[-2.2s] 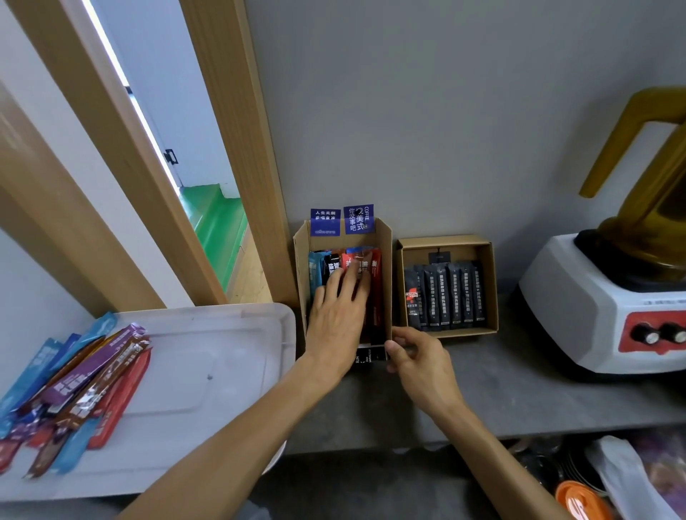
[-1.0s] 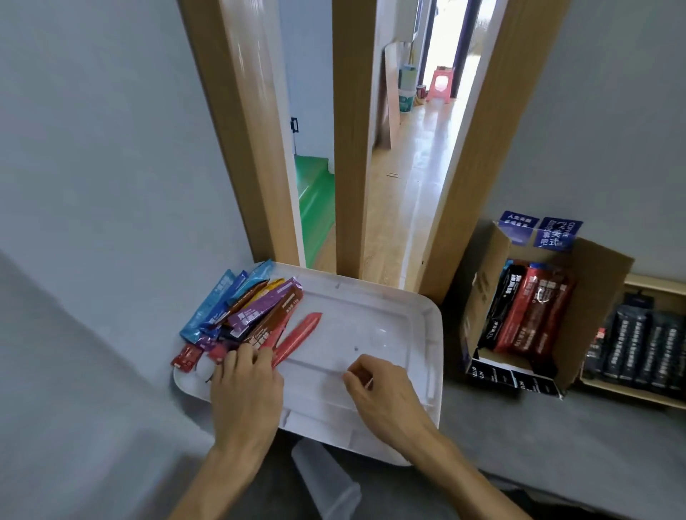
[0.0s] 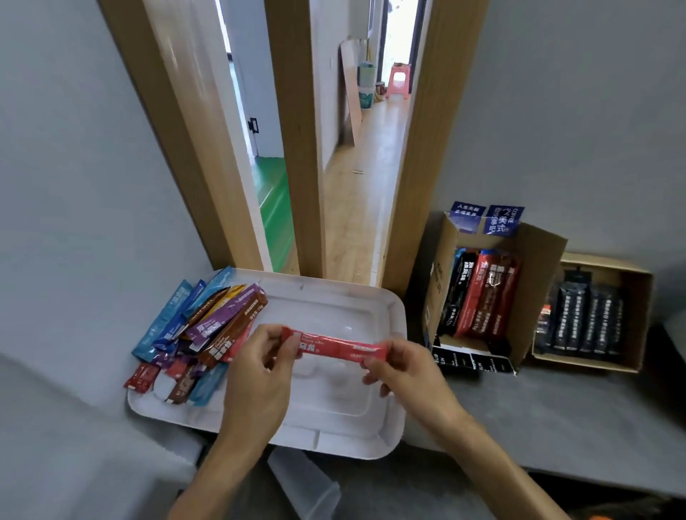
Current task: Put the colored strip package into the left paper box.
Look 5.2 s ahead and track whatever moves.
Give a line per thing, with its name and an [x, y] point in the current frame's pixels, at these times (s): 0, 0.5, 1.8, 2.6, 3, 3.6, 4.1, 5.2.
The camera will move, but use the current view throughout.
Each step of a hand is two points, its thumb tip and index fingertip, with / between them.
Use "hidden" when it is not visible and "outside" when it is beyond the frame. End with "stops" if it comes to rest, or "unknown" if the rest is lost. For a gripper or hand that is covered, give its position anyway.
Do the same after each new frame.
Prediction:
red stick packet: [337, 347] [440, 332] [449, 287] stops
brown stick packet: [233, 331] [233, 331] [233, 331] [236, 330] [269, 336] [341, 348] [476, 323] [495, 282]
left hand: [297, 335]/[297, 335] [436, 305]/[435, 283] [437, 305]/[432, 289] [229, 350]/[212, 340] [237, 324]/[239, 308] [316, 297]/[320, 296] [480, 323]/[481, 302] [498, 329]/[515, 277]
right hand: [367, 359]/[364, 356] [447, 361]/[444, 354] [445, 312]/[443, 310] [304, 346]/[302, 344] [282, 341]/[277, 323] [353, 359]/[346, 365] [522, 354]/[531, 345] [518, 371]/[513, 350]

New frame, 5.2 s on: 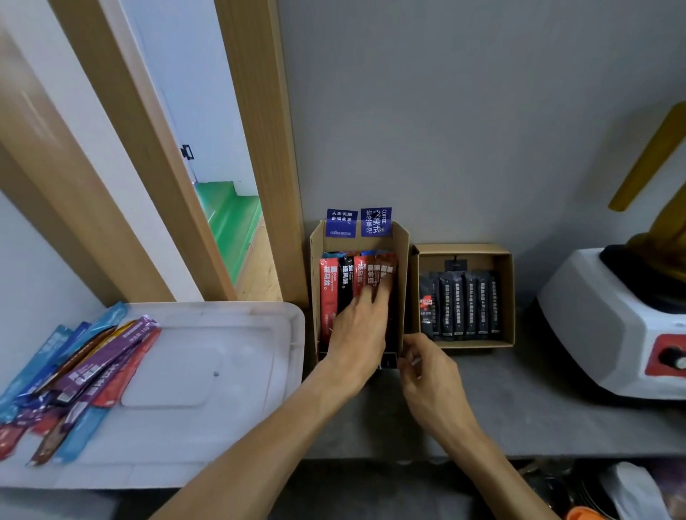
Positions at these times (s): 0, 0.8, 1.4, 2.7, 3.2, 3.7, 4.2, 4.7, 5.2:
purple stick packet: [105, 357] [105, 357] [99, 349] [332, 317] [345, 296] [352, 290] stops
left hand: [383, 326]/[388, 273] [387, 324]/[388, 274] [98, 385]/[85, 373] [271, 310]/[275, 307] [325, 312]/[316, 297] [325, 311]/[316, 297] [325, 312]/[317, 298] [279, 328]/[278, 313] [90, 392]/[73, 387]
right hand: [403, 364]/[395, 344] [396, 359]/[401, 342] [207, 364]/[207, 370] [337, 336]/[329, 338] [348, 315]/[346, 315] [347, 310]/[355, 305] [349, 307]/[355, 301] [324, 313]/[330, 304] [187, 359]/[187, 360]

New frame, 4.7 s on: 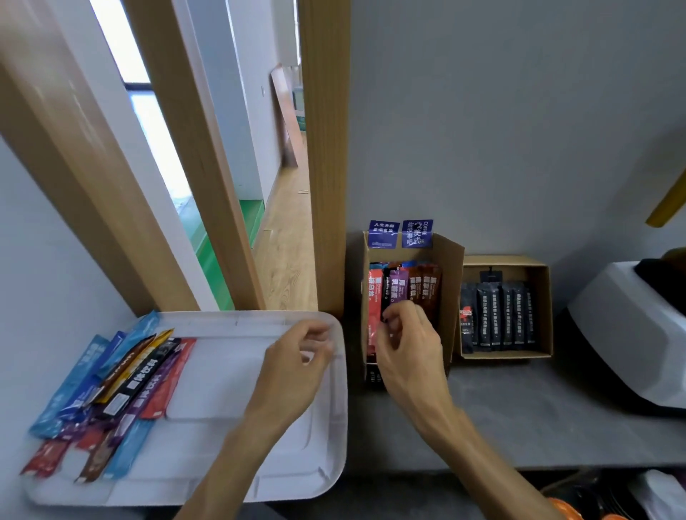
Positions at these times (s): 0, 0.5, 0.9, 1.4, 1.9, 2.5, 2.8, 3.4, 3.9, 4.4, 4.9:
purple stick packet: [146, 396] [146, 396] [135, 392] [164, 390] [284, 362] [424, 320] [422, 314] [423, 312] [420, 296] [416, 302] [416, 302]
left hand: [332, 340]/[331, 324] [141, 405]/[122, 400] [120, 423]/[114, 415] [125, 409]/[120, 386] [261, 327]/[264, 323] [431, 298]/[427, 275] [424, 300]/[428, 272] [411, 335]/[420, 284] [403, 341]/[419, 291] [401, 361]/[411, 311] [205, 394]/[199, 383]
right hand: [376, 325]/[383, 316] [238, 370]/[239, 372] [205, 382]/[204, 385] [205, 384]/[205, 373] [300, 389]/[291, 400] [430, 361]/[427, 358] [450, 359]/[458, 370] [446, 357]/[456, 354] [438, 365]/[439, 344] [445, 373]/[451, 366] [332, 405]/[332, 407]

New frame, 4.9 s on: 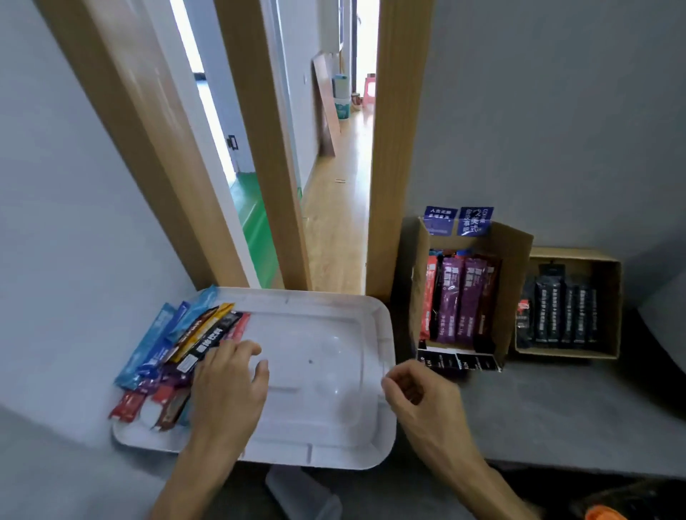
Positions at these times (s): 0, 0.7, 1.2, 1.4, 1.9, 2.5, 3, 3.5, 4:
red stick packet: [238, 328] [214, 352] [253, 354] [266, 346] [287, 357] [470, 329] [485, 302] stops
left hand: [263, 364]/[257, 354] [213, 370]/[203, 358] [221, 375]/[218, 360] [230, 370]/[228, 362] [260, 374]/[250, 358] [471, 338]/[469, 333] [481, 303]/[484, 298] [485, 308]/[478, 282] [476, 322]/[483, 266]
right hand: [384, 385]/[385, 387] [281, 361]/[282, 349] [294, 319]/[283, 329] [307, 319]/[294, 322] [336, 339]/[332, 330] [488, 311]/[485, 300] [508, 326]/[511, 324] stops

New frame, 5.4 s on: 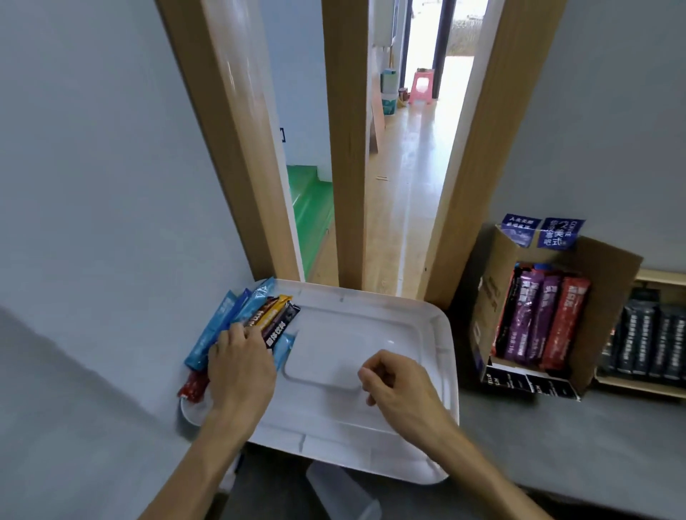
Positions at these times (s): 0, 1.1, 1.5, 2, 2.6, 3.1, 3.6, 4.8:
black stick packet: [278, 327] [382, 362] [497, 381] [519, 313] [520, 311] [517, 304] stops
light blue stick packet: [282, 352] [282, 352] [282, 352] [282, 352] [282, 352] [282, 352] [277, 359] [305, 376]
left hand: [269, 345]/[254, 336] [346, 352]/[353, 359] [477, 337]/[482, 329] [498, 354]/[487, 308] [495, 352]/[484, 306] [479, 353]/[466, 311] [280, 363]/[269, 354] [282, 383]/[292, 383]
right hand: [363, 369]/[361, 381] [416, 364]/[407, 365] [497, 387]/[493, 394] [520, 331]/[524, 310] [511, 332]/[538, 285] [515, 335]/[527, 306] [356, 357]/[355, 368] [335, 343]/[333, 348]

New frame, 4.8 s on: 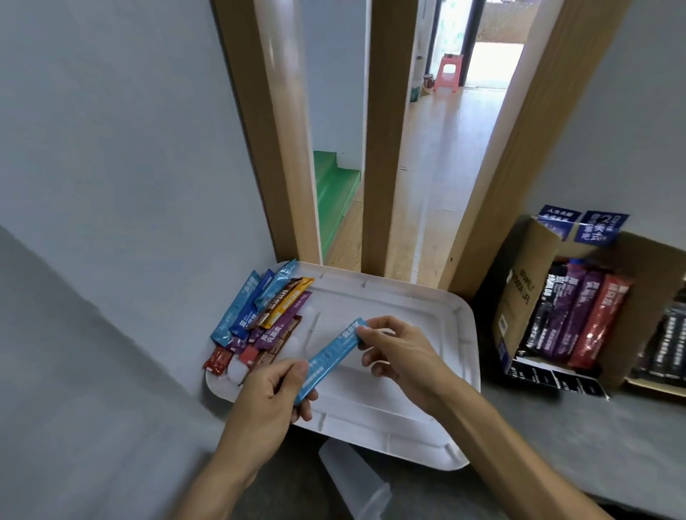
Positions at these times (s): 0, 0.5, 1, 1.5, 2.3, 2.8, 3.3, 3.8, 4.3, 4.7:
light blue stick packet: [329, 357] [471, 371] [594, 339] [591, 322] [576, 317] [585, 316] [580, 319] stops
dark brown stick packet: [275, 301] [275, 301] [275, 301] [275, 301] [275, 301] [275, 301] [275, 301] [279, 300] [292, 299] [331, 319]
left hand: [307, 361]/[317, 362] [453, 383]/[449, 380] [604, 338]/[599, 335] [605, 317]/[601, 283] [552, 361]/[582, 297] [557, 362]/[601, 302] [361, 338]/[359, 327] [275, 330]/[254, 317] [262, 294]/[265, 296] [282, 280]/[294, 285]
right hand: [360, 327]/[357, 332] [518, 356]/[504, 357] [633, 350]/[628, 340] [620, 382]/[620, 358] [615, 383]/[615, 357] [614, 389]/[632, 371] [464, 366]/[472, 363] [337, 326]/[337, 326] [316, 304]/[311, 293] [349, 331]/[344, 336]

